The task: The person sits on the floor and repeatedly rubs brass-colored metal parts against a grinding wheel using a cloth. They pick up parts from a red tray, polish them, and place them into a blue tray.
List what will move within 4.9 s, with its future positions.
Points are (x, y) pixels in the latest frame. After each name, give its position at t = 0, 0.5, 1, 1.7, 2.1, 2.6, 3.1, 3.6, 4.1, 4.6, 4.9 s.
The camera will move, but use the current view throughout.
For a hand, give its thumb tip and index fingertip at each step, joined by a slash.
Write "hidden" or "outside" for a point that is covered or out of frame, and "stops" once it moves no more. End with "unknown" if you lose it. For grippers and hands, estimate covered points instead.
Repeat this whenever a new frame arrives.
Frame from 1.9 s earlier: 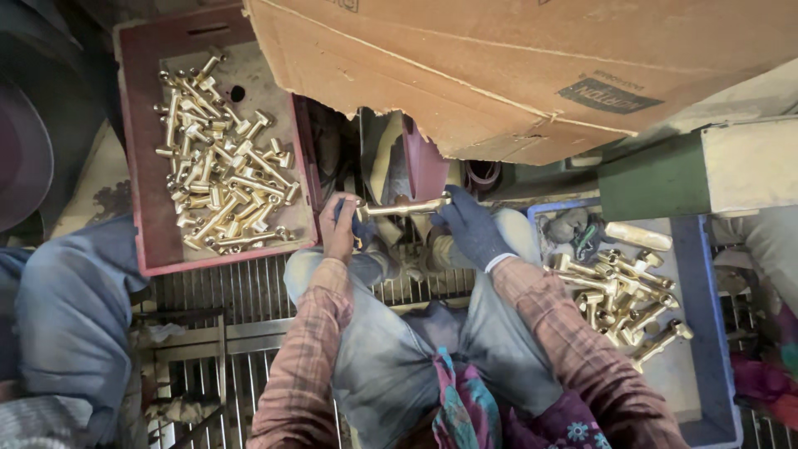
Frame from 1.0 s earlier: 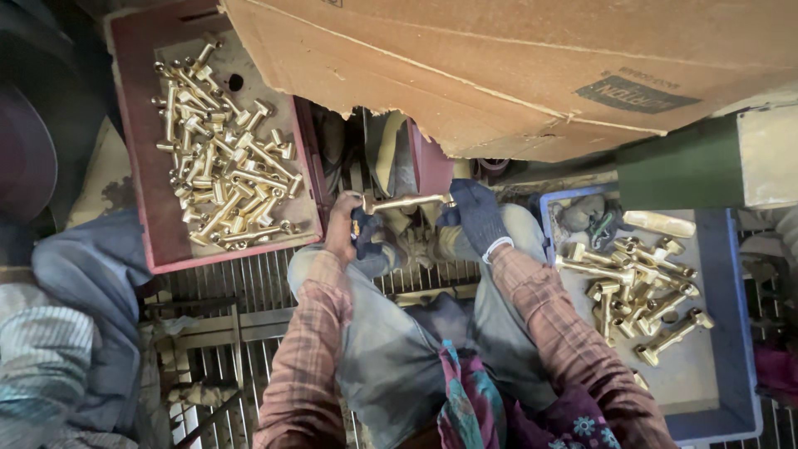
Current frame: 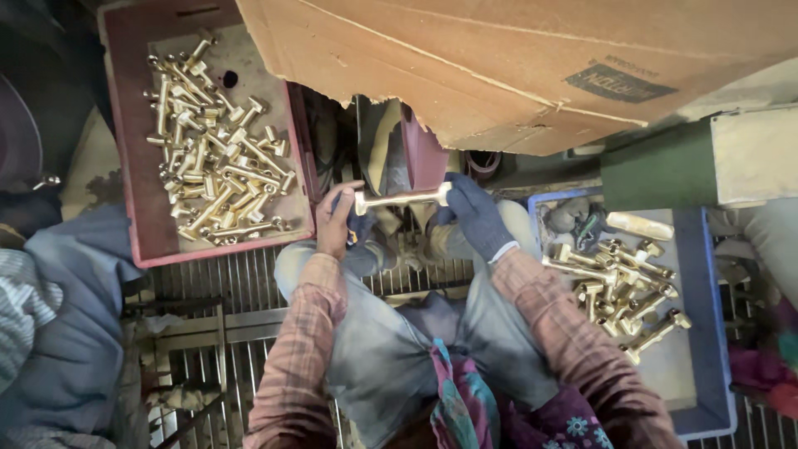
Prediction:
brass T-shaped pipe fitting: (403, 200) (403, 200) (451, 285) (455, 254) (454, 207) (449, 199) (451, 197) (462, 219) (452, 200) stops
dark blue cloth: (357, 221) (363, 228) (385, 302) (391, 253) (402, 221) (414, 225) (421, 224) (413, 247) (413, 222) (404, 224) (399, 215)
left hand: (351, 191)/(361, 186) (352, 190)/(370, 194) (369, 269)/(381, 266) (386, 220)/(394, 218) (389, 194)/(396, 199) (393, 189)/(400, 190) (404, 192)/(409, 194) (395, 212)/(404, 214) (393, 186)/(404, 189) (392, 191)/(404, 202) (386, 193)/(393, 197)
right hand: (451, 193)/(442, 182) (443, 186)/(439, 195) (459, 257)/(445, 257) (481, 267)/(485, 238) (480, 211)/(484, 186) (471, 190)/(473, 182) (473, 177)/(473, 183) (492, 217)/(495, 203) (476, 195)/(479, 187) (473, 204)/(465, 197) (479, 204)/(488, 186)

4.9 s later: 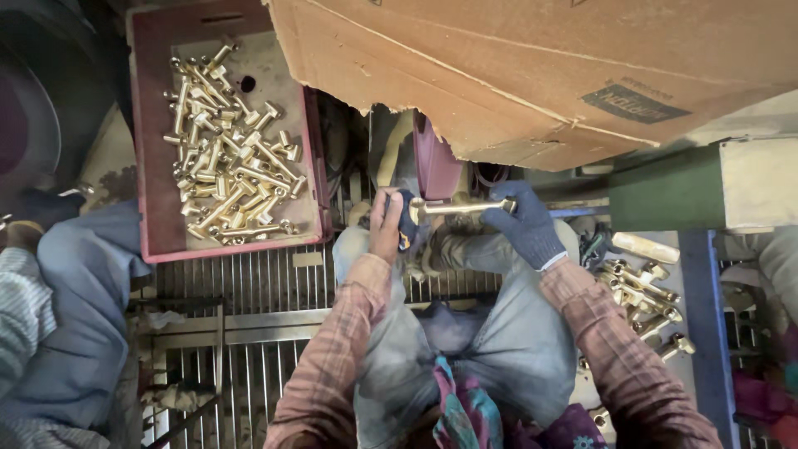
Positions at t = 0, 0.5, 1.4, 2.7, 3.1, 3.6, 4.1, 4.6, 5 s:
brass T-shaped pipe fitting: (461, 208) (462, 199) (414, 209) (415, 226) (411, 207) (410, 205) (416, 214) (416, 207) (424, 221)
dark blue cloth: (408, 220) (413, 219) (366, 225) (363, 242) (365, 223) (370, 232) (360, 224) (375, 233) (378, 251)
left hand: (397, 197)/(404, 201) (405, 186)/(416, 199) (361, 196)/(370, 199) (360, 215)/(364, 213) (359, 192)/(369, 193) (360, 193)/(373, 201) (364, 209)/(366, 197) (371, 199)/(380, 194) (373, 213)/(383, 217)
right hand: (490, 214)/(500, 196) (474, 184)/(479, 191) (459, 210)/(454, 198) (467, 224)/(457, 211) (458, 205)/(450, 193) (457, 187)/(450, 214) (465, 218)/(459, 195) (458, 195)/(454, 205) (452, 216)/(458, 210)

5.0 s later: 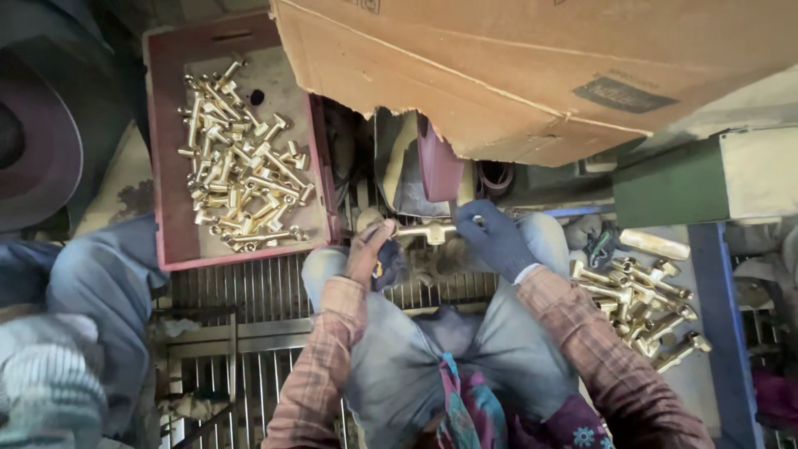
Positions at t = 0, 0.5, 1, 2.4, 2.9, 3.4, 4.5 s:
brass T-shaped pipe fitting: (433, 229) (466, 217) (471, 215) (461, 214) (435, 232) (417, 218) (419, 218)
dark blue cloth: (388, 261) (418, 238) (430, 238) (421, 237) (378, 252) (376, 237) (374, 235)
left hand: (383, 223)/(392, 227) (404, 206)/(414, 209) (413, 203)/(421, 205) (409, 201)/(419, 212) (386, 236)/(384, 229) (371, 207)/(370, 210) (371, 213)/(370, 212)
right hand: (460, 223)/(466, 217) (496, 218)/(497, 201) (493, 199)/(493, 206) (488, 218)/(477, 207) (486, 233)/(476, 213) (463, 212)/(458, 206) (468, 216)/(458, 203)

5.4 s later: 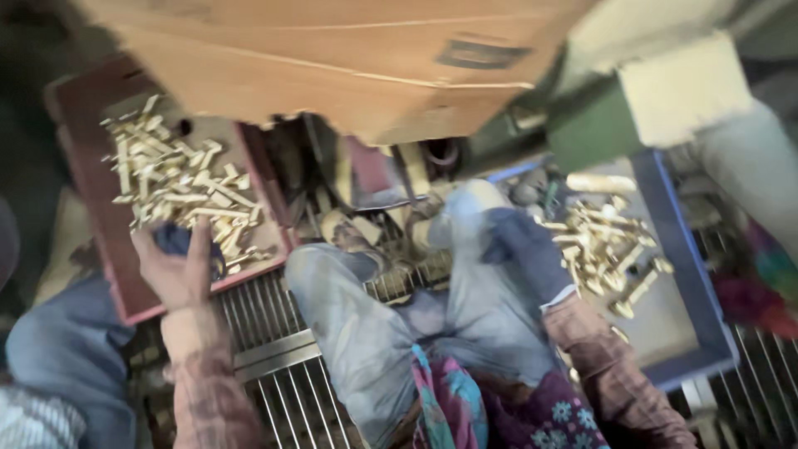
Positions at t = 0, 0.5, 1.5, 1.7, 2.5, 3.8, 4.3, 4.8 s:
brass T-shaped pipe fitting: (572, 271) (572, 271) (514, 215) (415, 232) (399, 198) (399, 199) (404, 209) (395, 198)
dark blue cloth: (185, 244) (325, 307) (342, 275) (359, 269) (358, 228) (373, 234) (350, 238) (360, 229)
left hand: (210, 226)/(167, 226) (335, 302)/(317, 297) (341, 253)/(339, 245) (337, 239)/(347, 234) (341, 200)/(350, 206) (355, 207)/(363, 209) (337, 217)/(343, 221) (338, 200)/(345, 202)
right hand: (501, 229)/(488, 227) (575, 288)/(594, 288) (564, 231)/(566, 213) (455, 235)/(452, 218) (419, 192)/(419, 177) (419, 187)/(413, 187) (428, 207)/(428, 184) (410, 188)/(413, 185)

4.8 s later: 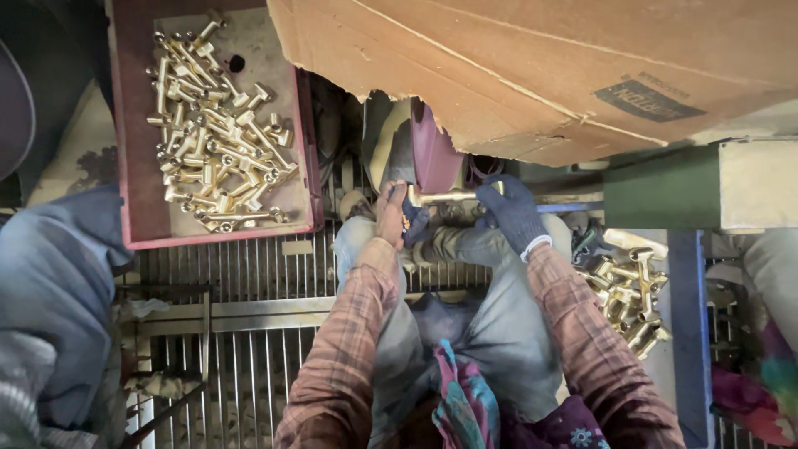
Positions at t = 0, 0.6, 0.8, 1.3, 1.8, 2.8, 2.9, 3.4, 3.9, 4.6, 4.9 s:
brass T-shaped pipe fitting: (454, 197) (451, 198) (439, 224) (415, 204) (404, 201) (411, 191) (408, 190) (408, 213) (409, 197) (411, 211) (450, 225)
dark blue cloth: (413, 217) (406, 226) (383, 243) (356, 215) (356, 210) (366, 219) (362, 216) (354, 229) (360, 212) (367, 247) (387, 233)
left hand: (401, 182)/(406, 187) (405, 190)/(409, 198) (386, 219)/(385, 213) (363, 204)/(361, 197) (353, 193)/(354, 190) (360, 184)/(362, 189) (360, 184)/(361, 191) (357, 206)/(357, 203) (363, 184)/(367, 178) (365, 202)/(373, 208) (377, 202)/(391, 206)
right hand: (482, 192)/(484, 190) (479, 181)/(478, 201) (489, 226)/(478, 205) (458, 206)/(459, 183) (447, 200)/(445, 184) (460, 178)/(451, 184) (459, 178)/(449, 187) (464, 206)/(453, 206) (460, 192)/(451, 181) (456, 200)/(455, 204) (486, 216)/(483, 216)

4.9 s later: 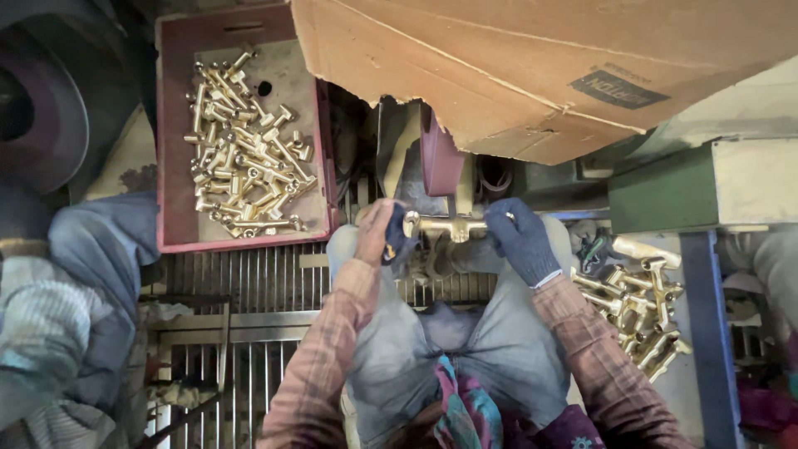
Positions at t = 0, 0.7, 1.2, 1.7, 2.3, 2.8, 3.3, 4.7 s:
brass T-shaped pipe fitting: (458, 226) (464, 199) (464, 197) (474, 217) (465, 194) (468, 204) (423, 201) (420, 196)
dark blue cloth: (398, 234) (424, 222) (429, 225) (428, 243) (425, 217) (420, 229) (369, 211) (381, 223)
left hand: (389, 204)/(402, 209) (410, 184)/(416, 190) (416, 193)/(418, 196) (410, 206)/(418, 209) (413, 183)/(418, 189) (422, 202)/(421, 204) (376, 190)/(375, 191) (374, 191)/(378, 192)
right hand: (492, 217)/(489, 217) (489, 191)/(490, 183) (487, 183)/(486, 194) (503, 211)/(502, 200) (488, 186)/(488, 187) (501, 194)/(494, 199) (467, 203)/(469, 179) (464, 185)/(456, 185)

